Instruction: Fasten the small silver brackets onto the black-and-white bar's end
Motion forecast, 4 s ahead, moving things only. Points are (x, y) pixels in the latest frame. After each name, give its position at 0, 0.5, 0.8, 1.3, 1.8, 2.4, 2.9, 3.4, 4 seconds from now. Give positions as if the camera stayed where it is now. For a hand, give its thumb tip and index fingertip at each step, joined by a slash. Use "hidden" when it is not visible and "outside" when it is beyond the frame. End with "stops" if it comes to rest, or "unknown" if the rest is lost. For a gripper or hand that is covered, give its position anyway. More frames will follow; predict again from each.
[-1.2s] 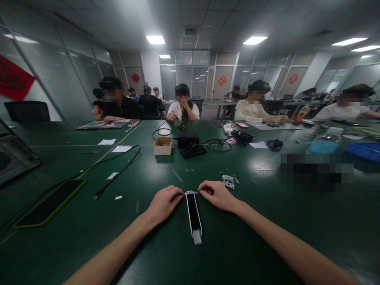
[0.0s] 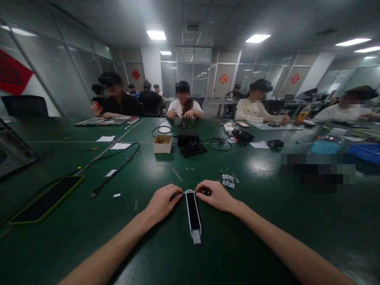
right hand: (197, 194)/(196, 192) (198, 195)/(196, 191) (197, 194)/(194, 192) (196, 194)/(195, 192) (196, 194)/(194, 193) (195, 194)/(193, 190) (216, 176)/(213, 174) (234, 179)/(231, 180) (215, 177)/(215, 177)

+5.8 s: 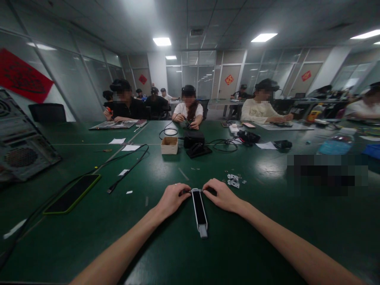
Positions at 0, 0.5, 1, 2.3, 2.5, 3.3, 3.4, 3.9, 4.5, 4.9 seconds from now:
left hand: (190, 194)/(192, 191) (189, 192)/(192, 191) (190, 190)/(191, 190) (192, 193)/(193, 188) (193, 193)/(194, 192) (182, 190)/(185, 188) (182, 191)/(185, 189) (186, 192)/(190, 191) stops
right hand: (205, 191)/(204, 192) (235, 169)/(233, 169) (241, 177)/(240, 177) (196, 191)/(196, 193) (196, 192)/(195, 194) (207, 186)/(205, 185) (207, 187)/(206, 187) (205, 189)/(203, 190) (218, 176)/(216, 176) (241, 172)/(239, 173)

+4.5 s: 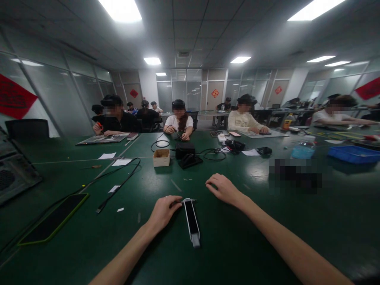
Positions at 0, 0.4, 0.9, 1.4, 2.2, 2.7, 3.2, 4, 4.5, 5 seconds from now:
left hand: (181, 204)/(184, 199) (179, 204)/(181, 198) (178, 205)/(179, 198) (182, 204)/(184, 201) (178, 203)/(179, 206) (175, 202)/(176, 205) (172, 205)/(175, 207) (175, 203)/(175, 206) (177, 204)/(177, 206) (178, 205)/(179, 203)
right hand: (209, 186)/(207, 186) (230, 181)/(229, 182) (231, 179)/(232, 182) (191, 200)/(190, 202) (192, 201)/(190, 203) (194, 199)/(191, 203) (198, 195)/(195, 198) (200, 197)/(195, 197) (200, 197)/(195, 197) (198, 200)/(196, 202)

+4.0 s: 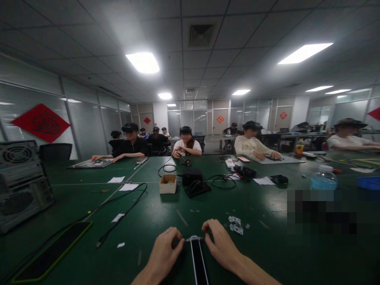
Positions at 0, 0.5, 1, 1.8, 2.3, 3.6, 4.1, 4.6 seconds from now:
small silver bracket: (236, 229) (236, 229) (236, 229) (236, 229) (236, 229) (236, 229) (240, 229) (206, 227)
left hand: (181, 240)/(181, 244) (183, 241)/(183, 244) (184, 242)/(186, 240) (188, 242)/(190, 241) (189, 245)/(191, 240) (186, 244)/(189, 239) (187, 243)/(189, 238) (193, 243)/(190, 233)
right hand: (210, 234)/(203, 233) (209, 235)/(204, 233) (207, 239)/(205, 240) (207, 239)/(204, 242) (205, 239)/(202, 242) (230, 217)/(229, 214) (243, 225)/(246, 229) (212, 227)/(212, 228)

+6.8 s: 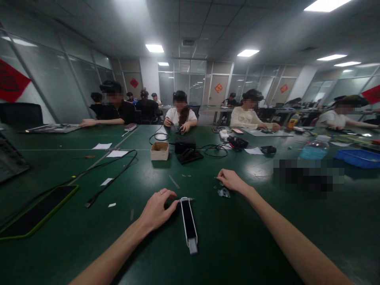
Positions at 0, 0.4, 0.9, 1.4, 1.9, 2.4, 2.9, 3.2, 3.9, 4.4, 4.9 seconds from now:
black-and-white bar: (189, 223) (189, 223) (189, 223) (189, 223) (188, 223) (188, 221) (185, 223) (180, 225) (169, 233) (169, 231) (169, 235)
small silver screw: (217, 178) (207, 178) (193, 198) (192, 199) (191, 198) (190, 196) (191, 195) (191, 198) (189, 213) (188, 208) (190, 213)
right hand: (219, 177)/(219, 179) (211, 182)/(207, 181) (196, 199)/(192, 200) (195, 200)/(192, 199) (193, 198)/(191, 202) (190, 197)/(189, 195) (193, 196)/(191, 193) (193, 202)/(191, 198) (191, 221)/(190, 220) (189, 213)/(190, 211) (190, 218)/(192, 216)

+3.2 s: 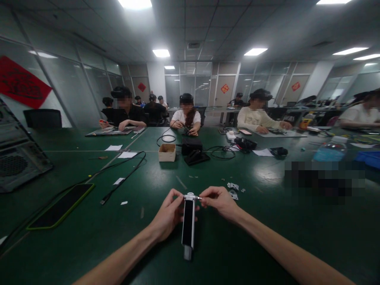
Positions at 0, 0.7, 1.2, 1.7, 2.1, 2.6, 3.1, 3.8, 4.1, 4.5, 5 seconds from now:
black-and-white bar: (188, 224) (178, 231) (178, 229) (178, 233) (173, 241) (177, 229) (183, 220) (180, 225) (181, 232) (182, 232) (178, 238)
small silver screw: (198, 198) (197, 213) (196, 208) (198, 213) (197, 225) (194, 208) (192, 204) (193, 208) (194, 207) (196, 206) (198, 214)
left hand: (186, 194)/(182, 200) (189, 196)/(186, 204) (187, 194)/(184, 203) (187, 198)/(184, 205) (190, 204)/(185, 210) (185, 194)/(183, 205) (178, 197)/(180, 204) (180, 195)/(180, 206) (181, 197)/(180, 205) (181, 197)/(180, 203) (186, 200)/(183, 208)
right hand: (201, 202)/(199, 199) (199, 220)/(198, 219) (197, 213)/(198, 211) (198, 217)/(200, 216) (204, 226)/(199, 236) (193, 212)/(197, 211) (194, 205)/(194, 205) (194, 209)/(197, 209) (195, 208)/(200, 209) (195, 206)/(199, 207) (197, 217)/(201, 217)

